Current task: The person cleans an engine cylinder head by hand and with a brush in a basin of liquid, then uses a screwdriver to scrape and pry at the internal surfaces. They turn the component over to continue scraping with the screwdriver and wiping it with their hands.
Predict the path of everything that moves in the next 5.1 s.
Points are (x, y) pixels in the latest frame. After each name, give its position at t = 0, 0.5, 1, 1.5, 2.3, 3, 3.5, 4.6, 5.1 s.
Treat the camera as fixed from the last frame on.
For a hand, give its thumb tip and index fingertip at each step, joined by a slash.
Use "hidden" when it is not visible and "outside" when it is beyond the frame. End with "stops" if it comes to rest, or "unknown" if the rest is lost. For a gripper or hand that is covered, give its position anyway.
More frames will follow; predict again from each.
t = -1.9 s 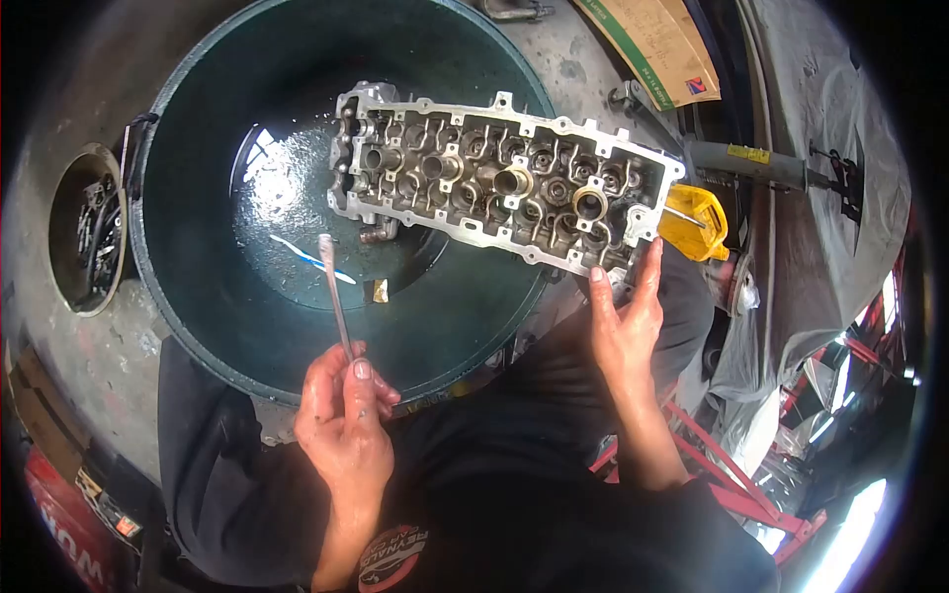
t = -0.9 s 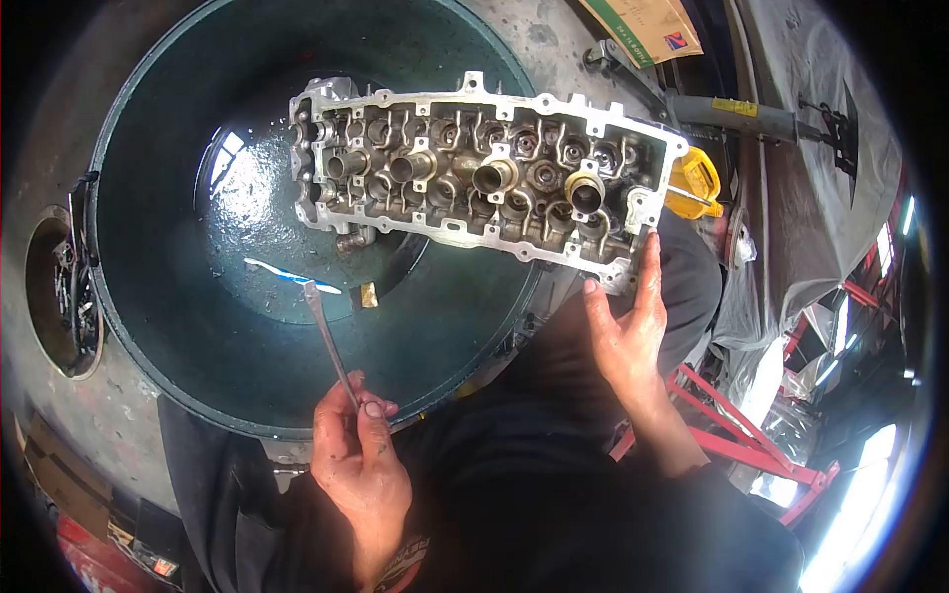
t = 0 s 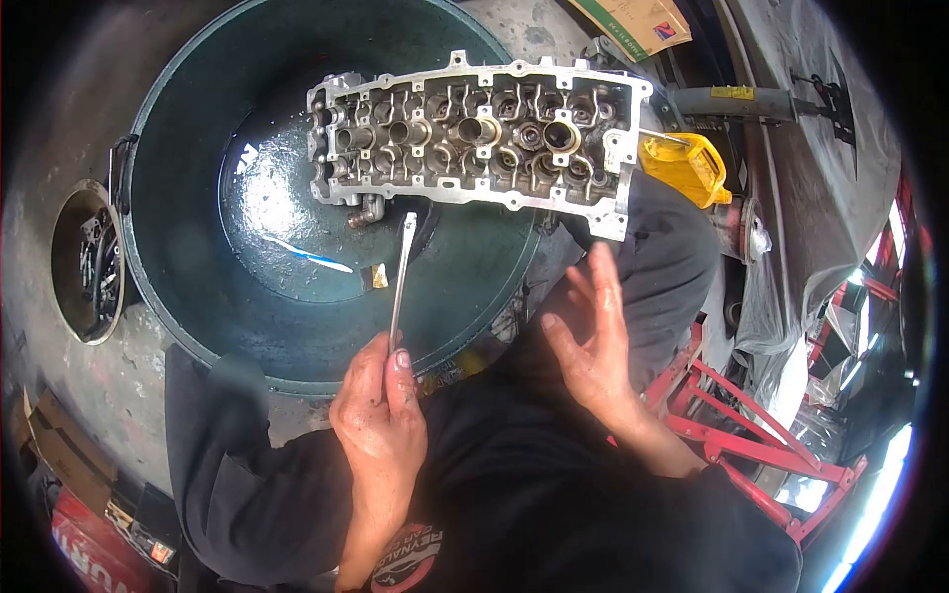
yellow and black flat screwdriver: (394, 329) (474, 355) (501, 304) (547, 212) (521, 247) (544, 245) (557, 250) (546, 255) (542, 259)
left hand: (393, 357)/(387, 334) (460, 386)/(457, 362) (474, 363)/(474, 319) (543, 283)/(541, 241) (498, 303)/(510, 252) (541, 302)/(535, 257) (564, 319)/(557, 262) (553, 315)/(545, 265) (551, 323)/(547, 268)
right hand: (546, 322)/(596, 252) (520, 307)/(504, 305) (559, 244)/(539, 248) (533, 261)/(517, 261) (535, 253)/(518, 262) (531, 269)/(511, 270) (534, 270)/(514, 273) (532, 272)/(514, 276) (539, 269)/(520, 273)

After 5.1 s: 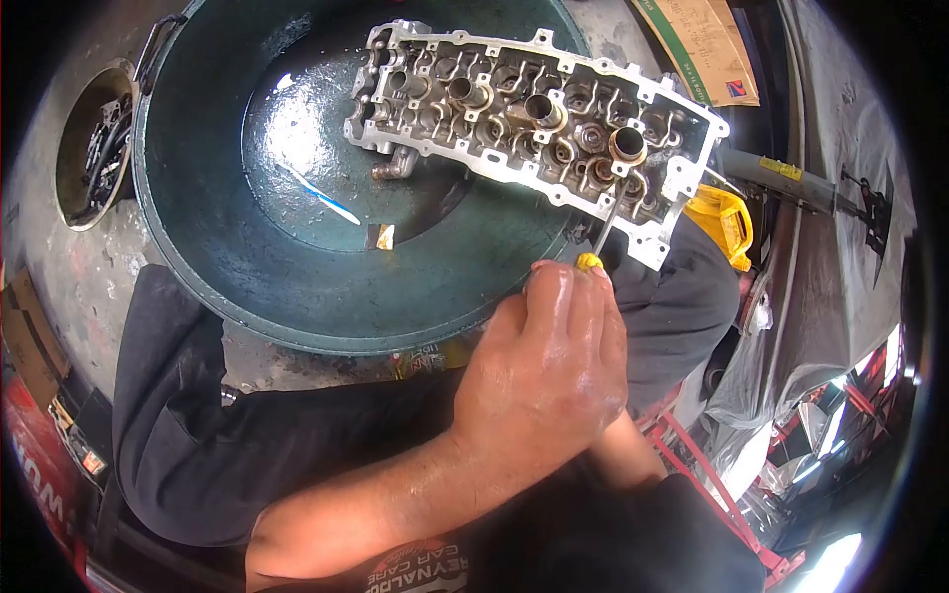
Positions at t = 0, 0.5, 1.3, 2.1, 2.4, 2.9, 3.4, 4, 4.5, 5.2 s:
yellow and black flat screwdriver: (590, 261) (589, 266) (588, 264) (595, 270) (587, 265) (599, 280) (605, 272) (584, 258) (560, 252) (558, 259)
left hand: (577, 333)/(595, 271) (569, 341)/(589, 284) (574, 324)/(592, 279) (586, 328)/(602, 286) (569, 322)/(591, 277) (597, 343)/(600, 306) (593, 329)/(602, 290) (564, 314)/(575, 256) (526, 294)/(541, 246) (520, 303)/(541, 257)
right hand: (566, 274)/(545, 272) (554, 280)/(538, 278) (559, 285)/(540, 280) (559, 291)/(537, 288) (564, 281)/(543, 279) (563, 303)/(542, 303) (562, 308)/(540, 306) (562, 279)/(542, 278) stops

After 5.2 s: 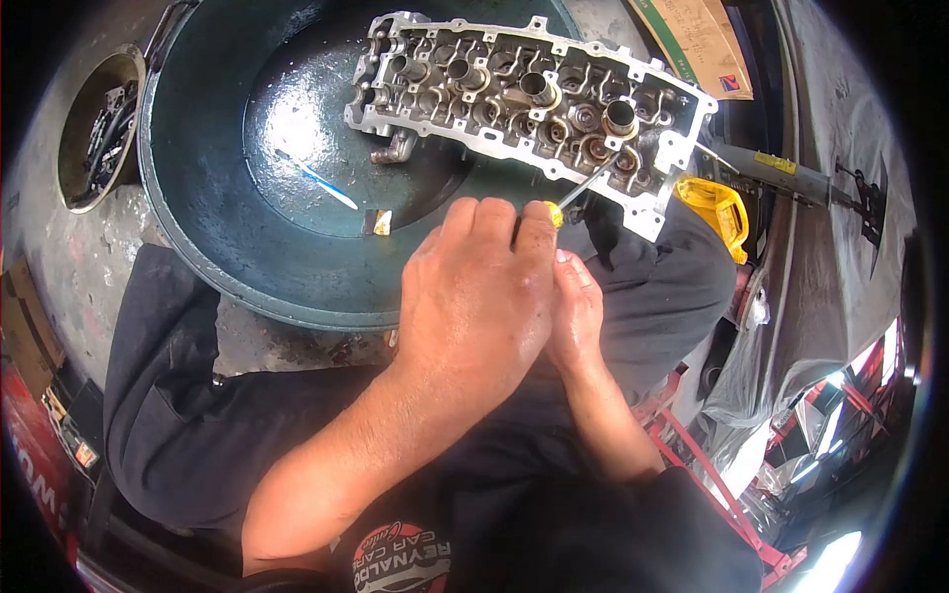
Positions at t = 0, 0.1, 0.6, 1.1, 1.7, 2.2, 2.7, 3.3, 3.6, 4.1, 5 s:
yellow and black flat screwdriver: (555, 213) (561, 216) (625, 218) (599, 238) (586, 214) (572, 191) (564, 194) (554, 179) (543, 182) (533, 179) (532, 184)
left hand: (518, 259)/(537, 211) (526, 265)/(541, 214) (617, 278)/(614, 275) (585, 291)/(587, 244) (580, 270)/(581, 245) (536, 237)/(545, 201) (524, 231)/(534, 198) (524, 188)/(520, 170) (520, 195)/(514, 173) (510, 192)/(506, 171) (507, 202)/(500, 173)

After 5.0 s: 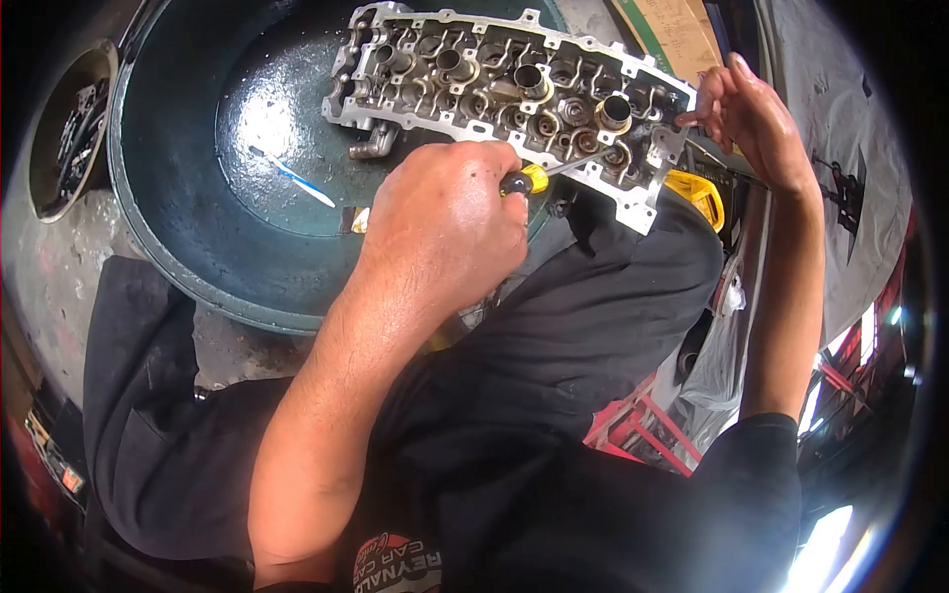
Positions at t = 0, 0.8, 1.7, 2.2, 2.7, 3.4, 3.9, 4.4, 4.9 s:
yellow and black flat screwdriver: (535, 178) (495, 213) (637, 217) (607, 216) (618, 230) (625, 241) (621, 234) (611, 231) (607, 229)
left hand: (511, 197)/(501, 167) (434, 268)/(456, 208) (616, 273)/(620, 258) (581, 273)/(598, 241) (598, 297)/(627, 260) (618, 305)/(625, 269) (600, 289)/(627, 250) (583, 281)/(607, 241) (584, 276)/(601, 236)
right hand: (731, 57)/(701, 110) (698, 190)/(681, 196) (620, 243)/(608, 248) (619, 242)/(607, 244) unknown

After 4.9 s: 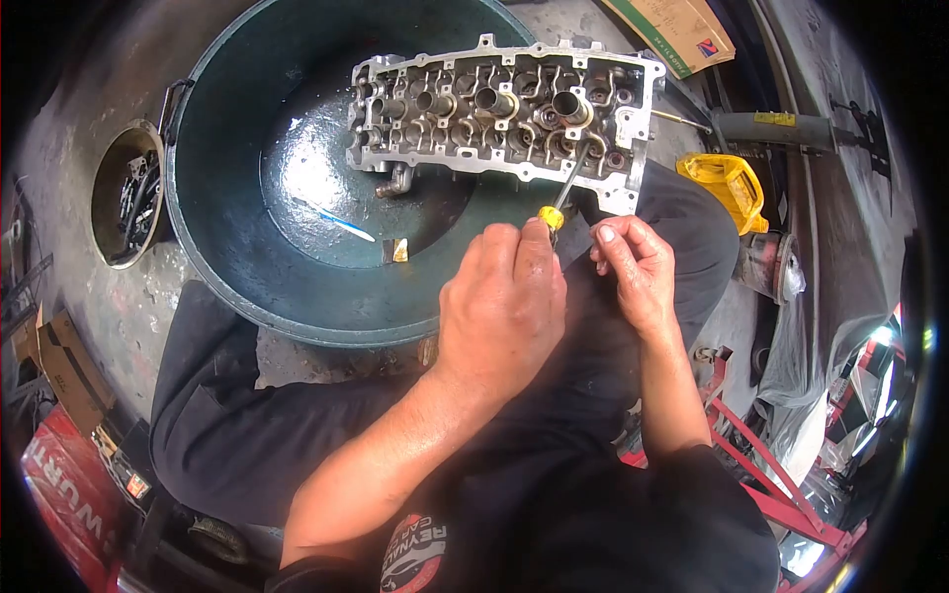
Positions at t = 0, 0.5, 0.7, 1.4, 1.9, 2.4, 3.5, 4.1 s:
yellow and black flat screwdriver: (552, 216) (547, 228) (549, 231) (564, 219) (542, 260) (358, 269) (354, 245) (296, 233)
left hand: (543, 265)/(542, 224) (531, 284)/(538, 245) (533, 287)/(540, 248) (551, 266)/(558, 227) (514, 309)/(518, 273) (388, 317)/(383, 283) (356, 272)/(348, 264) (302, 263)/(295, 254)
right hand: (598, 229)/(593, 235) (601, 231)/(594, 235) (601, 232)/(594, 238) (606, 236)/(597, 243) (593, 248)/(576, 249) (575, 344)/(574, 295) (645, 298)/(640, 296) (594, 309)/(584, 312)

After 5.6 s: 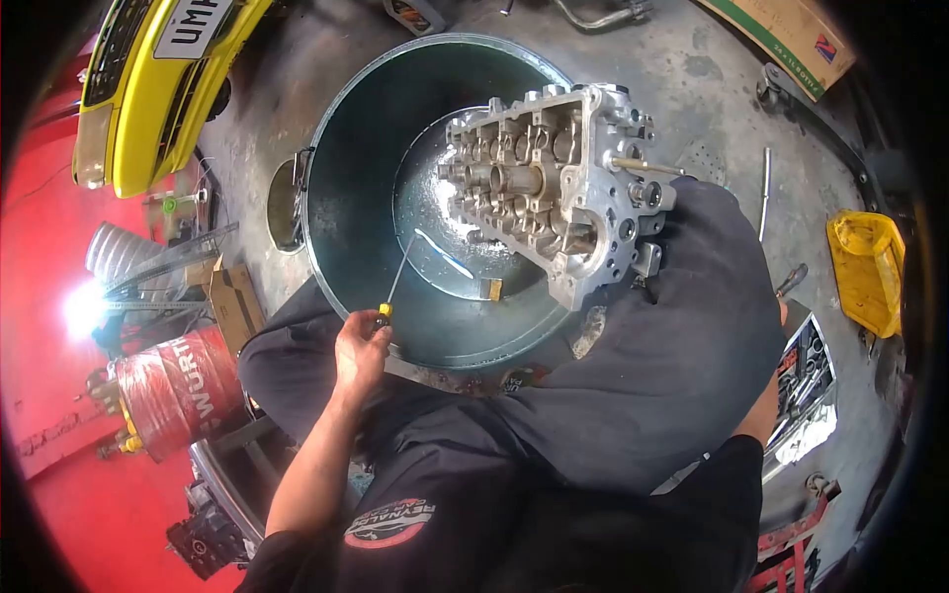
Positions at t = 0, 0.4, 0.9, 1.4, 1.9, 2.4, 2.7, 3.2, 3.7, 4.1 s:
yellow and black flat screwdriver: (389, 304) (370, 292) (366, 356) (411, 336) (440, 320) (448, 316) (444, 311) (438, 308) (432, 307) (426, 316)
black and orange screwdriver: (790, 283) (883, 356) outside (482, 382) (531, 369) (519, 362) (526, 363) (526, 361) (517, 364) (514, 378)
left hand: (386, 328)/(378, 316) (358, 320)/(353, 304) (369, 388)/(353, 361) (417, 385)/(407, 351) (444, 367)/(438, 355) (446, 367)/(445, 332) (442, 358)/(441, 326) (439, 351)/(435, 325) (432, 352)/(428, 327) (427, 356)/(419, 333)
right hand: (766, 297)/(766, 303) (885, 351)/(876, 337) (233, 540)/(259, 450) (416, 332)/(447, 319) (511, 321)/(474, 309) (492, 312)/(470, 307) (506, 314)/(470, 304) (514, 322)/(471, 304) (507, 324)/(463, 303) (503, 331)/(463, 313)

